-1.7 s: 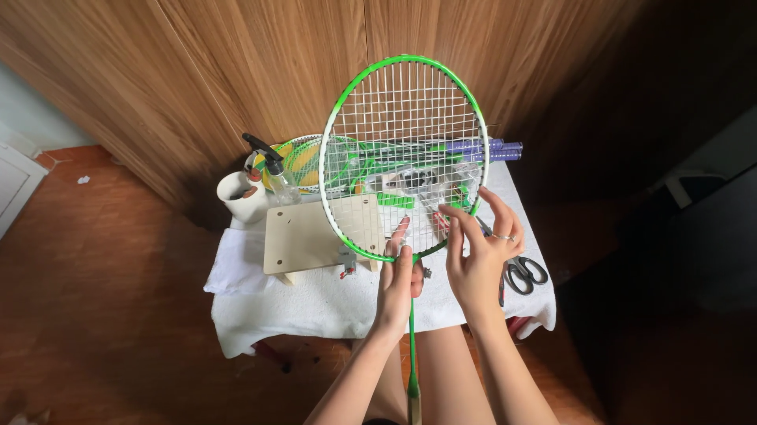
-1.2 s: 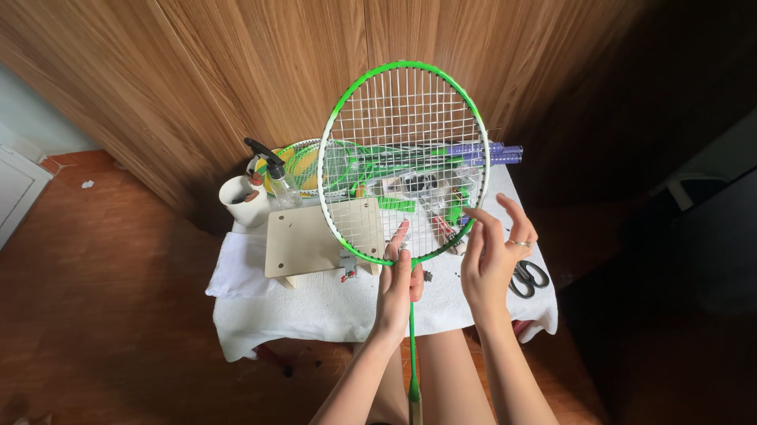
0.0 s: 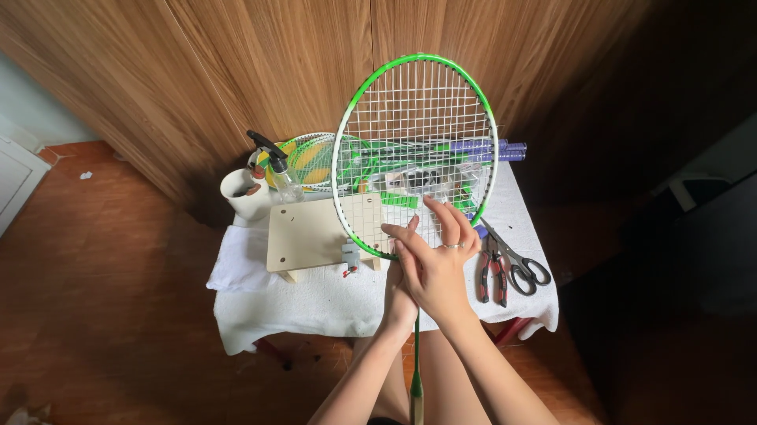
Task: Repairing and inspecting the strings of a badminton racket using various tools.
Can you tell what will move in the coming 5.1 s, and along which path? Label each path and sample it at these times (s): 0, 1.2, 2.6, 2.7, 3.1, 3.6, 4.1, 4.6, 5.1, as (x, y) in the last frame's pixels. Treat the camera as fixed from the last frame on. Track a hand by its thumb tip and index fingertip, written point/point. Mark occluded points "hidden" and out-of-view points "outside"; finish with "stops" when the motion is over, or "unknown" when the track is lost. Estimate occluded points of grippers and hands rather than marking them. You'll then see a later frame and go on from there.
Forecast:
green and white badminton racket with bare wooden handle: (415, 257) (411, 242) (418, 246) (419, 248) (419, 249) (419, 251) stops
left hand: (408, 246)/(412, 220) (398, 229)/(415, 220) (383, 232)/(388, 209) (384, 234)/(388, 211) (380, 235)/(389, 211) (379, 238)/(386, 213) (382, 242)/(391, 219) (381, 242)/(394, 217) (380, 241)/(394, 213)
right hand: (398, 244)/(386, 232) (460, 215)/(441, 200) (478, 221)/(456, 207) (476, 222)/(457, 209) (477, 224)/(457, 210) (481, 227)/(455, 209) (483, 228)/(456, 211) (485, 229)/(459, 211) (487, 229)/(451, 209)

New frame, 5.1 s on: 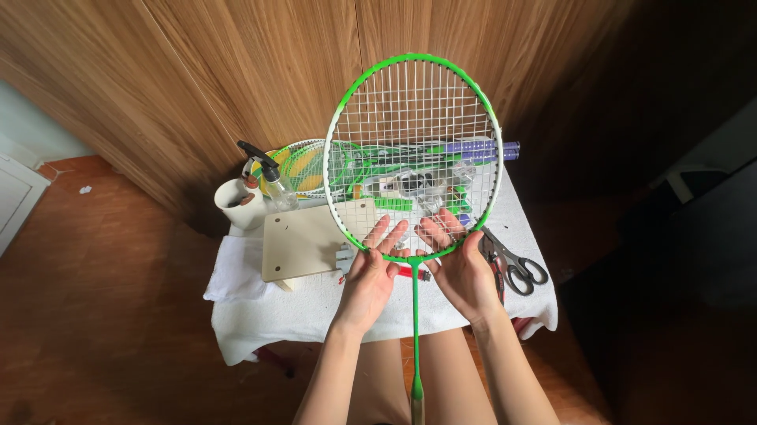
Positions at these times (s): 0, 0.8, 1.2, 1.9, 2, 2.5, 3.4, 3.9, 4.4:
green and white badminton racket with bare wooden handle: (415, 261) (458, 204) (377, 190) (367, 202) (362, 204) (368, 225) (356, 229) (347, 227) (351, 234)
pliers with red and black handles: (496, 268) (496, 268) (496, 268) (496, 268) (496, 268) (496, 268) (454, 275) (436, 255) (427, 241)
left hand: (372, 247)/(386, 218) (401, 319)/(414, 311) (358, 357)/(352, 356) (236, 312)/(221, 318) (236, 310)/(223, 315) (231, 304)/(222, 305) (216, 302)/(205, 303) stops
right hand: (479, 231)/(443, 212) (424, 322)/(420, 299) (388, 329)/(383, 299) (509, 366)/(499, 358) (506, 371)/(496, 361) (503, 321)/(497, 309) (486, 288)/(476, 295) (456, 269)/(454, 286) (455, 269)/(453, 284)

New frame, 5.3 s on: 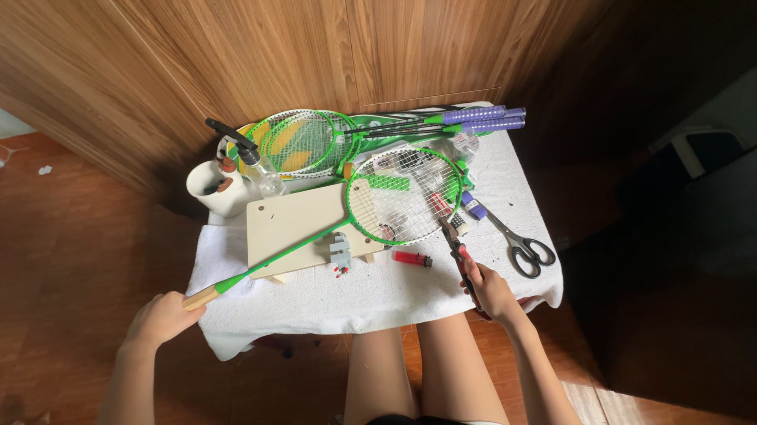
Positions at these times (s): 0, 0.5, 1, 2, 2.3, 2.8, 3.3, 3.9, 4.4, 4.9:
green and white badminton racket with bare wooden handle: (351, 220) (352, 202) (338, 182) (350, 218) (353, 219) (353, 216) (367, 217) (356, 229) (352, 232) (342, 224)
pliers with red and black handles: (461, 257) (472, 260) (473, 285) (462, 268) (458, 267) (456, 262) (489, 272) (542, 296) (523, 295) (512, 222)
left hand: (202, 310)/(191, 315) (202, 310)/(194, 310) (198, 294)/(186, 288) (195, 292)/(194, 280) (195, 289)/(195, 282) (198, 291)/(200, 281) (198, 293)/(183, 280) (180, 284)/(195, 274) (195, 263)/(207, 266) (193, 236)/(193, 251)
right hand: (468, 260)/(466, 284) (482, 267)/(476, 286) (492, 292)/(488, 318) (471, 269)/(467, 283) (466, 269)/(461, 293) (466, 267)/(459, 286) (510, 286)/(490, 277) (563, 310)/(534, 317) (547, 309)/(528, 307) (533, 225)/(529, 224)

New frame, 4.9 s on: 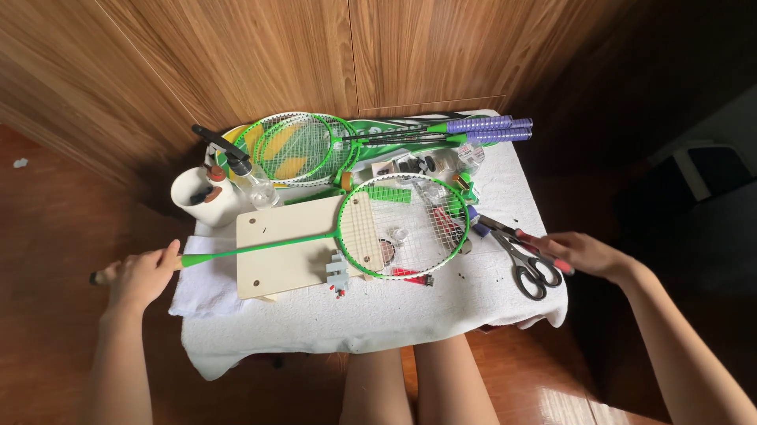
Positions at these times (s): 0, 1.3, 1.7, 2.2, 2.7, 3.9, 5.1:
green and white badminton racket with bare wooden handle: (337, 234) (340, 239) (348, 240) (352, 230) (348, 233) (336, 215) (357, 236)
pliers with red and black handles: (518, 240) (503, 237) (556, 242) (535, 224) (537, 232) stops
left hand: (176, 247)/(176, 262) (180, 249)/(185, 278) (188, 249)/(191, 277) (200, 240)/(197, 238) (227, 241)/(199, 225) (203, 228)/(192, 226) (214, 227)/(197, 217)
right hand: (540, 244)/(534, 241) (509, 240)/(516, 247) (570, 245)/(563, 249) (531, 241)/(550, 220) (432, 207)/(442, 180) (483, 181)/(483, 160) (442, 202)/(448, 177)

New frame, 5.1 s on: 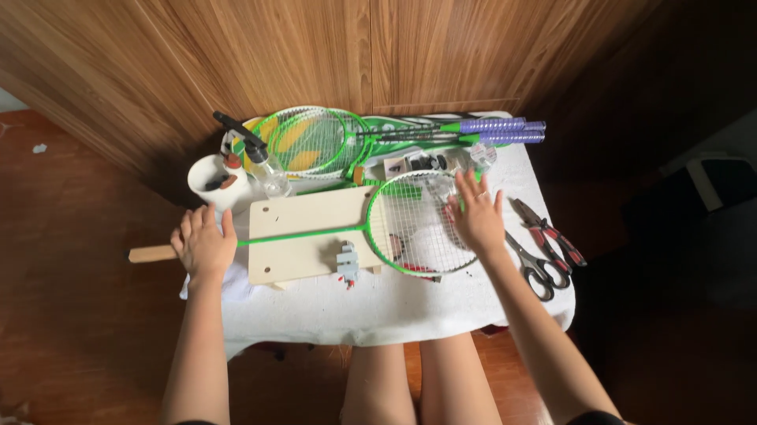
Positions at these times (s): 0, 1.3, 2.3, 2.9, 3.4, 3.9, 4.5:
green and white badminton racket with bare wooden handle: (367, 228) (360, 199) (374, 200) (370, 198) (380, 207) stops
left hand: (228, 213)/(212, 202) (216, 226)/(224, 249) (227, 223)/(232, 258) (384, 351)/(383, 369) (391, 352)/(390, 384) (390, 342)/(389, 370) (393, 339)/(399, 353)
right hand: (452, 197)/(458, 173) (416, 265)/(407, 258) (405, 284)/(399, 268) (501, 303)/(486, 292) (477, 298)/(466, 287) (472, 291)/(463, 279) (368, 84)/(381, 30)

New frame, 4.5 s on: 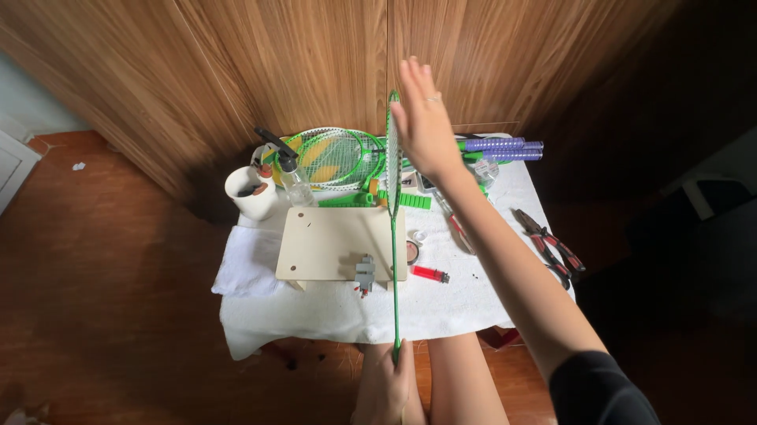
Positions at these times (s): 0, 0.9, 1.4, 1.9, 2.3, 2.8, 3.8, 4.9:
green and white badminton racket with bare wooden handle: (394, 217) (404, 196) (417, 195) (411, 201) (431, 264) (386, 229) (390, 238) (388, 241)
left hand: (404, 343)/(410, 358) (410, 328)/(407, 338) (423, 324)/(424, 331) (380, 334)/(377, 348) (294, 355)/(290, 354) (266, 239)/(256, 232) (279, 260)/(270, 252) (261, 224)/(259, 249)
right hand: (394, 106)/(406, 65) (435, 294)/(433, 273) (432, 303)/(424, 285) (479, 285)/(471, 266) (569, 201)/(556, 185) (500, 233)/(496, 226) (496, 230)/(497, 208) (460, 210)/(467, 192)

